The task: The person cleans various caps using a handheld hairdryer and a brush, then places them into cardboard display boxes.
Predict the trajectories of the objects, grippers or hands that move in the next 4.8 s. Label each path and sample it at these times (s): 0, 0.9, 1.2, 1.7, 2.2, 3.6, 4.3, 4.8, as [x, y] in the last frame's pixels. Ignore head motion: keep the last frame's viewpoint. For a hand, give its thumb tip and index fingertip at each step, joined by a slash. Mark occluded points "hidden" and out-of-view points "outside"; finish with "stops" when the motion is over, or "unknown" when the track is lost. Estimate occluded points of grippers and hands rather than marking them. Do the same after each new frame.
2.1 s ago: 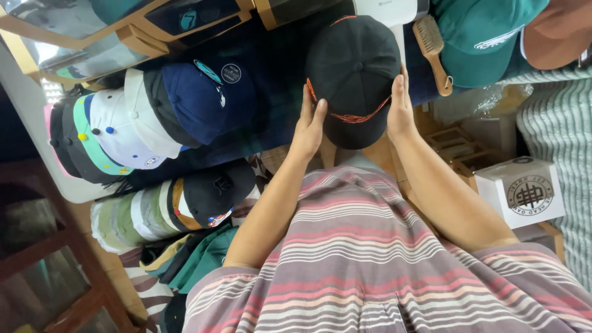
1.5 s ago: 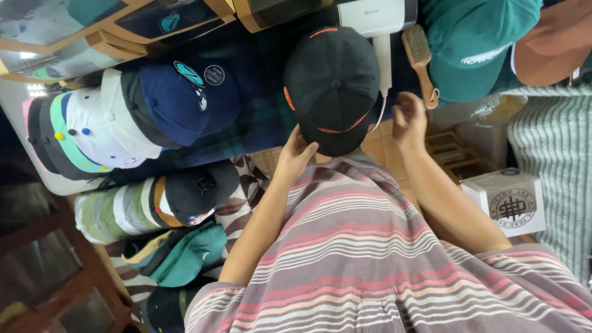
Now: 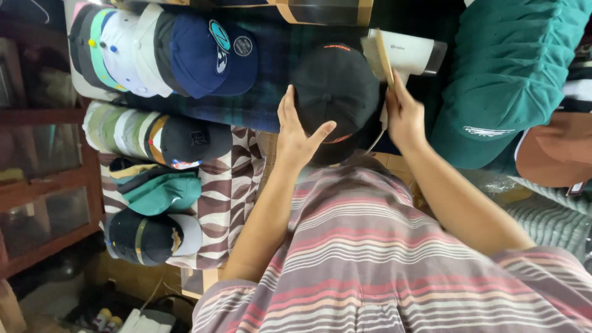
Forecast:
black cap with orange embroidery: [335, 100] [329, 120] [329, 123] [329, 124] [331, 122] [328, 124] [329, 110] [340, 104]
wooden brush: [384, 63] [382, 152] [344, 159] [361, 152] [339, 162] [311, 174] [263, 160] [243, 119]
left hand: [332, 124]/[290, 88] [338, 110]/[337, 78] [336, 111]/[334, 78] [339, 109]/[336, 75] [339, 110]/[333, 74] [335, 110]/[334, 76] [293, 145]/[297, 123] [312, 145]/[312, 135]
right hand: [390, 93]/[394, 71] [371, 176]/[393, 164] [331, 176]/[353, 167] [348, 174]/[364, 165] [329, 179]/[349, 168] [323, 203]/[318, 187] [286, 187]/[291, 184] [284, 125]/[278, 119]

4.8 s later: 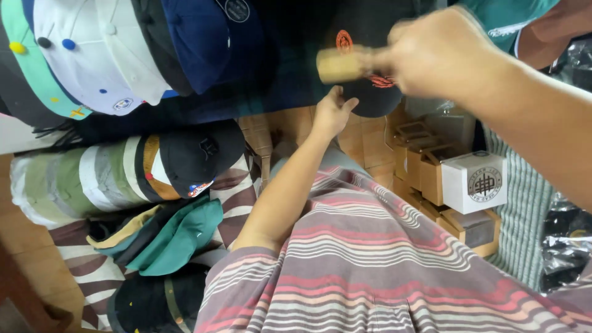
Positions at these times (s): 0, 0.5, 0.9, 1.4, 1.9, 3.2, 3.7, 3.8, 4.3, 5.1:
black cap with orange embroidery: [375, 42] [382, 38] [381, 38] [374, 46] [378, 48] [378, 39] [376, 41] [376, 41] [432, 17] [414, 22]
wooden brush: [352, 64] [405, 61] [439, 59] [439, 46] [461, 89] [413, 90] [433, 62] [427, 52] [440, 43] [440, 43]
left hand: [355, 98]/[343, 90] [355, 94]/[342, 86] [352, 95]/[339, 87] [351, 98]/[334, 87] [354, 95]/[340, 92] [348, 93]/[344, 97] [332, 82]/[330, 78] [321, 60]/[318, 56] outside outside

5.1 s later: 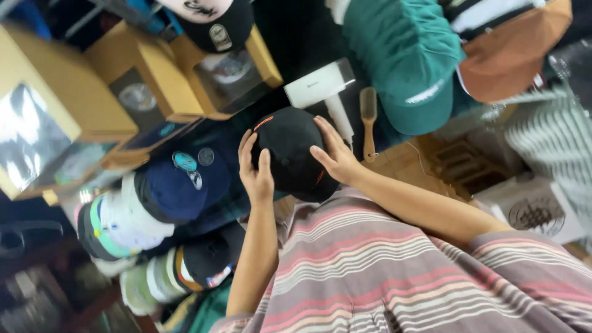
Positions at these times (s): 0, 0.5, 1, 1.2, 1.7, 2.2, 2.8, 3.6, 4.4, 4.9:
cardboard display box with window: [548, 282] [548, 282] [548, 282] [548, 282] [548, 282] [548, 282] [543, 284] [560, 294] [376, 192] [441, 113]
left hand: [264, 149]/[254, 134] [263, 151]/[256, 131] [322, 167]/[327, 159] [437, 210]/[441, 206] [511, 234]/[506, 228] [571, 282]/[553, 271] [578, 299]/[556, 269] outside/[588, 277] [333, 254]/[314, 213] [386, 179]/[388, 161]
right hand: [313, 146]/[314, 118] [341, 173]/[342, 159] [433, 288]/[433, 283] [444, 290]/[444, 283] [522, 297]/[519, 291] outside/[559, 330] [558, 321]/[560, 321] outside/[572, 315] [442, 228]/[432, 203] [532, 120]/[532, 89]

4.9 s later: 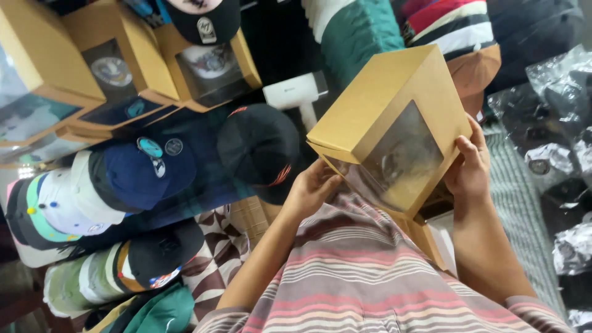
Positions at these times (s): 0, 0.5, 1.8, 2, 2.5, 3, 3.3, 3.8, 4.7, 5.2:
cardboard display box with window: [393, 130] [393, 16] [407, 16] [408, 21] [406, 22] [408, 18] [409, 18] [402, 33] [415, 15] [416, 31]
left hand: [340, 177]/[343, 162] [395, 72]/[396, 74] [369, 67]/[383, 13] [379, 48]/[394, 7] [378, 40]/[391, 34] [397, 16]/[381, 35] [390, 12]/[374, 38] [370, 42]/[364, 18] [360, 10]/[355, 4] [347, 20]/[346, 13]
right hand: [461, 139]/[463, 116] [447, 3]/outside [472, 28]/[491, 4] [465, 23]/[473, 1] [455, 29]/[452, 27] [452, 24]/[448, 27] [463, 12]/[455, 27] [442, 30]/[463, 10] outside outside

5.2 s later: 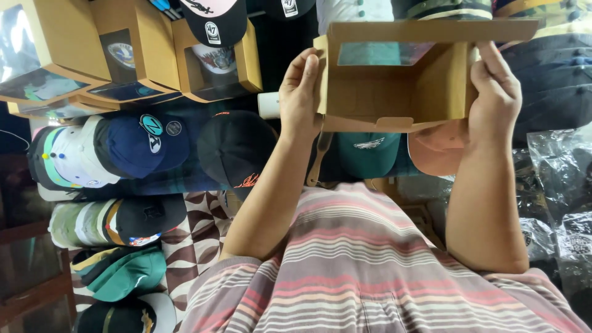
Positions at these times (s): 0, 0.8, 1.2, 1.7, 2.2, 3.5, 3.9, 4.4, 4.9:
black cap with orange embroidery: [236, 150] [236, 150] [236, 150] [236, 150] [220, 154] [266, 295] [267, 284] [250, 218] [244, 207]
cardboard display box with window: [400, 74] [408, 61] [403, 80] [403, 80] [403, 80] hidden hidden hidden hidden
left hand: [311, 58]/[314, 50] [326, 77]/[327, 63] [313, 117]/[316, 112] [199, 137]/[200, 130] [201, 164]/[199, 147] [236, 278]/[236, 255] [232, 274]/[233, 259] [217, 203]/[221, 193] [215, 190]/[219, 181]
right hand: [477, 62]/[475, 38] [472, 66]/[476, 53] [474, 108]/[475, 96] [306, 145]/[300, 133] [276, 164]/[283, 141] [327, 280]/[325, 240] [329, 251]/[325, 234] [308, 195]/[306, 189] [301, 189]/[294, 179]

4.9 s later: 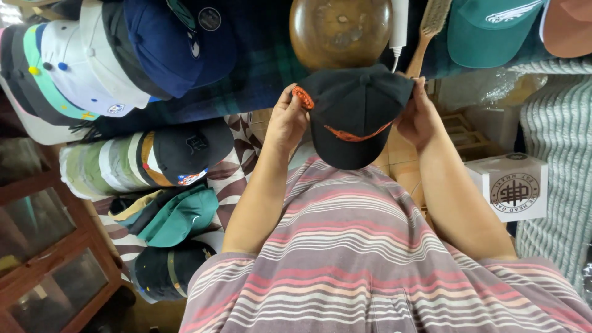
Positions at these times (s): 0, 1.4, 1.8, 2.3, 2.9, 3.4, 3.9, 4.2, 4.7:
black cap with orange embroidery: [353, 113] [456, 231] [418, 177] [363, 125] [338, 61] [350, 90] [444, 198] [475, 213] [477, 204]
left hand: [297, 97]/[297, 86] [405, 224]/[414, 171] [355, 165]/[374, 132] [298, 111]/[329, 104] [287, 56]/[306, 58] [298, 81]/[315, 70] [389, 167]/[418, 168] [426, 180]/[428, 158] [429, 166]/[450, 164]
right hand: [422, 82]/[397, 73] [491, 219]/[475, 207] [521, 157]/[482, 124] [415, 89]/[392, 90] [396, 25]/[378, 42] [407, 53]/[376, 62] [492, 142]/[460, 143] [518, 173]/[485, 167] [518, 167]/[484, 155]

